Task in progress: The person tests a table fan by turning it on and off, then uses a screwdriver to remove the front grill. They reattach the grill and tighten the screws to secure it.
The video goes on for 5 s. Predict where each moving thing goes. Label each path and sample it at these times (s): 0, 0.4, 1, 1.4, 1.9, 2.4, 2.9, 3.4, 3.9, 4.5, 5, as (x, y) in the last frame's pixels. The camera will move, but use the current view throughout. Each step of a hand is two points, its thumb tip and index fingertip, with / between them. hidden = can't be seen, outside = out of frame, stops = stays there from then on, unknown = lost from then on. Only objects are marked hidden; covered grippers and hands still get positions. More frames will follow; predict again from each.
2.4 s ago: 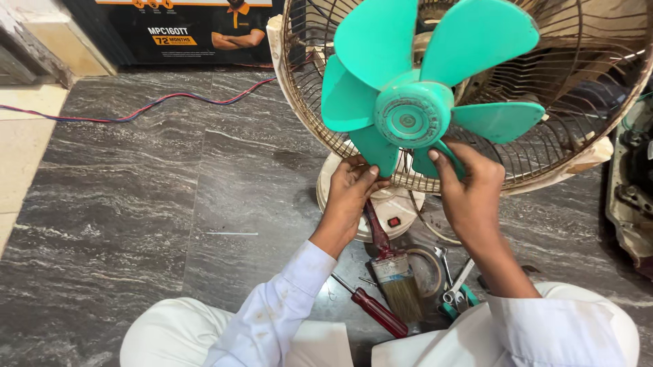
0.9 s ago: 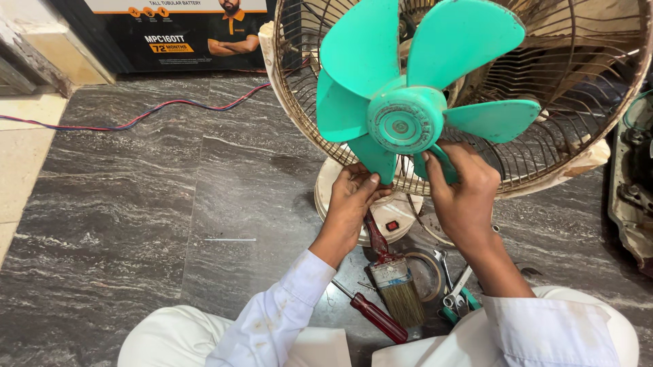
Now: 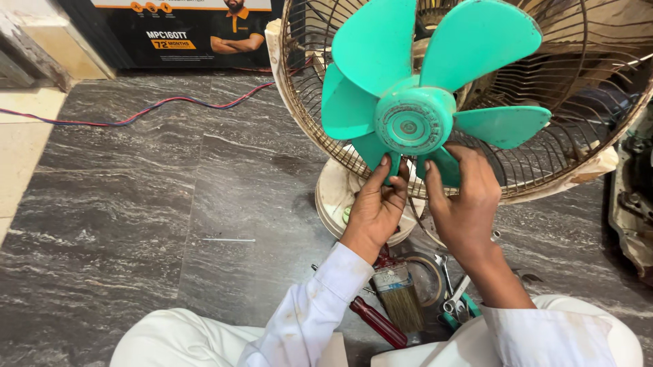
table fan with green blades: (428, 112) (425, 111) (425, 112) (421, 112) (416, 112) (417, 114) (412, 109) (396, 106) (389, 101) (398, 104) (401, 109)
left hand: (385, 163)/(388, 159) (386, 163)/(387, 156) (383, 161)/(383, 154) (373, 151)/(370, 144) (367, 149)/(363, 140) (370, 150)/(369, 144) (357, 140)/(356, 134) (325, 150)/(328, 140) (336, 178)/(320, 162) (289, 97)/(275, 90) (311, 147)/(292, 140)
right hand: (430, 164)/(445, 151) (432, 164)/(441, 154) (432, 163)/(440, 155) (423, 165)/(430, 155) (415, 168)/(422, 159) (416, 169)/(422, 160) (486, 175)/(523, 177) (568, 153)/(535, 134) (550, 150)/(541, 133) (469, 169)/(488, 166) (456, 171)/(470, 177)

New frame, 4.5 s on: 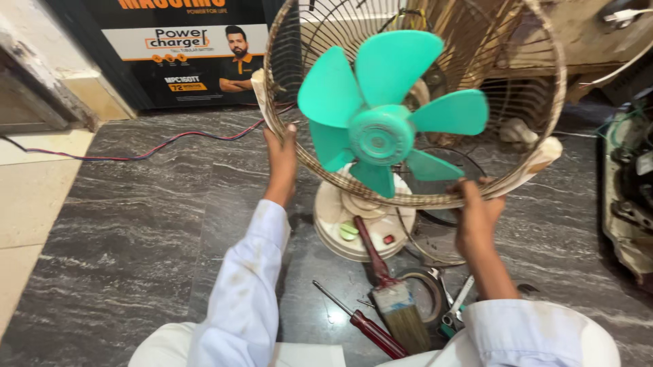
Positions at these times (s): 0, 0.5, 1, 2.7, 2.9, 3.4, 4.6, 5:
table fan with green blades: (393, 127) (397, 131) (393, 132) hidden hidden (415, 131) (432, 142) (426, 140)
red-handled screwdriver: (367, 326) (367, 326) (367, 326) (356, 325) (408, 305) (533, 175) (607, 215) (632, 197)
left hand: (292, 126)/(279, 120) (314, 171)/(296, 165) (320, 179)/(321, 174) unknown
right hand: (465, 185)/(485, 182) (455, 188)/(470, 193) (462, 187)/(449, 184) (362, 315)/(368, 308) (392, 266)/(380, 251) (441, 168)/(429, 148) (447, 204)/(461, 162) (457, 208)/(486, 160)

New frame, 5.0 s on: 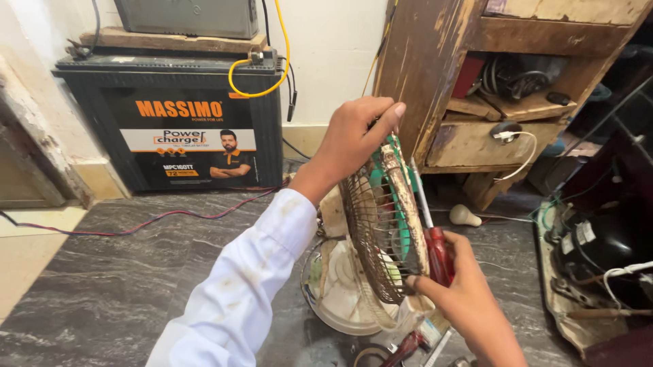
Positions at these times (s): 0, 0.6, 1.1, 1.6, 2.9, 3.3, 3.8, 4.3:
table fan with green blades: (380, 219) (378, 218) (368, 211) (367, 209) (380, 221) (381, 219) stops
red-handled screwdriver: (436, 243) (429, 239) (466, 219) (412, 216) (449, 236) (458, 237) (464, 231) (455, 241)
left hand: (401, 106)/(390, 126) (390, 89)/(379, 113) (361, 76)/(354, 104) (363, 74)/(358, 103) (389, 88)/(379, 115) (390, 88)/(380, 116) (397, 93)/(385, 115) (404, 107)/(395, 135)
right hand: (416, 282)/(436, 238) (430, 273)/(440, 236) (464, 254)/(476, 221) (427, 246)/(431, 224) (470, 265)/(461, 237) (479, 266)/(471, 238) (482, 267)/(483, 229) (484, 268)/(459, 245)

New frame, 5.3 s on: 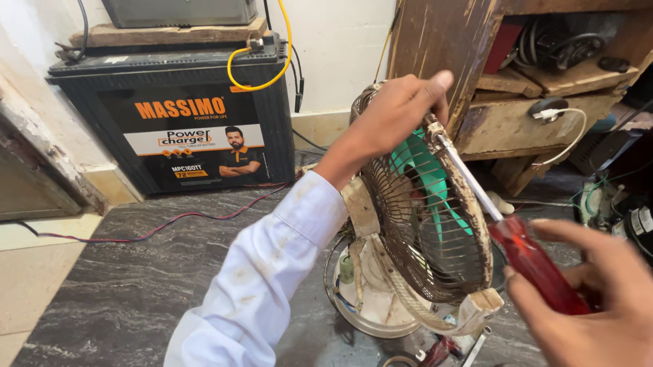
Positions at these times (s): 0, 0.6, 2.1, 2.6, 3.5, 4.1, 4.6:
table fan with green blades: (413, 209) (419, 207) (427, 201) stops
red-handled screwdriver: (512, 236) (529, 230) (556, 213) (550, 217) (553, 207) (553, 207) (560, 203)
left hand: (444, 80)/(436, 122) (433, 61)/(435, 103) (440, 49)/(441, 92) (435, 52)/(438, 90) (440, 72)/(444, 76) (436, 73)/(440, 76) (436, 68)/(440, 71)
right hand: (518, 275)/(545, 233) (583, 275)/(591, 264) (594, 255)/(601, 236) (589, 263)/(619, 254) (574, 255)/(624, 240) (599, 246)/(622, 238) (595, 252)/(632, 249)

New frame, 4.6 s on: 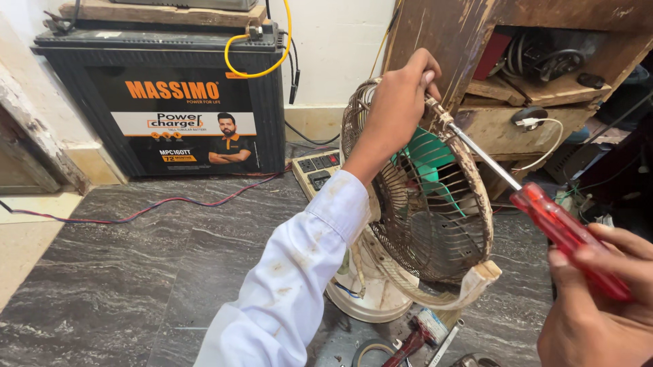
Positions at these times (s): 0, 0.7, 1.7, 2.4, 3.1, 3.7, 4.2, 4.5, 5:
table fan with green blades: (413, 196) (413, 194) (409, 194) (406, 193) (404, 192) (394, 193) (343, 197) (347, 223) (352, 216)
red-handled screwdriver: (535, 204) (542, 204) (528, 208) (512, 213) (516, 207) (355, 284) (249, 298) stops
left hand: (430, 70)/(434, 73) (431, 69)/(434, 71) (444, 96)/(441, 113) (434, 98)/(441, 115) (418, 120)/(431, 107) (388, 106)/(397, 95) (306, 101)/(321, 79) (302, 130)/(332, 105) (367, 76)/(333, 80)
right hand: (563, 250)/(594, 248) (570, 245)/(593, 236) (554, 253)/(572, 255) (553, 244)/(552, 237) (549, 266)/(577, 243) (350, 298)/(350, 276) (334, 301)/(373, 220) (272, 336)/(281, 272) (387, 187)/(393, 173)

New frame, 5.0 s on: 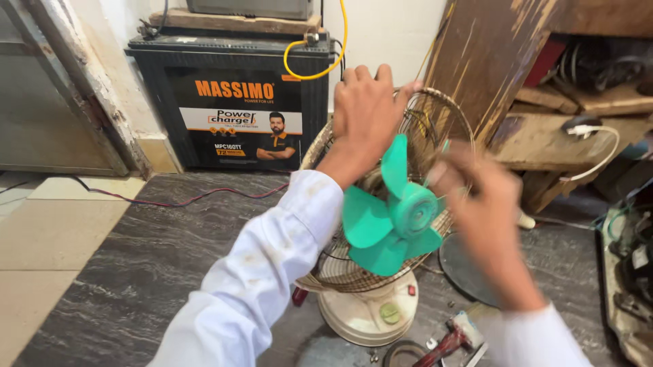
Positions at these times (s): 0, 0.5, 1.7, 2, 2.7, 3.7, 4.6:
table fan with green blades: (388, 214) (377, 213) (362, 220) (364, 220) (363, 219) (372, 222) (369, 221)
left hand: (412, 80)/(379, 83) (390, 75)/(359, 93) (399, 103)/(352, 102) (400, 104)/(350, 105) (347, 97)/(339, 103) (357, 81)/(352, 99) (349, 79)/(345, 102)
right hand: (426, 185)/(433, 172) (440, 115)/(442, 119) (437, 128)/(442, 134) (433, 131)/(438, 131) (408, 110)/(417, 109) (380, 96)/(390, 99) (370, 96)/(381, 95)

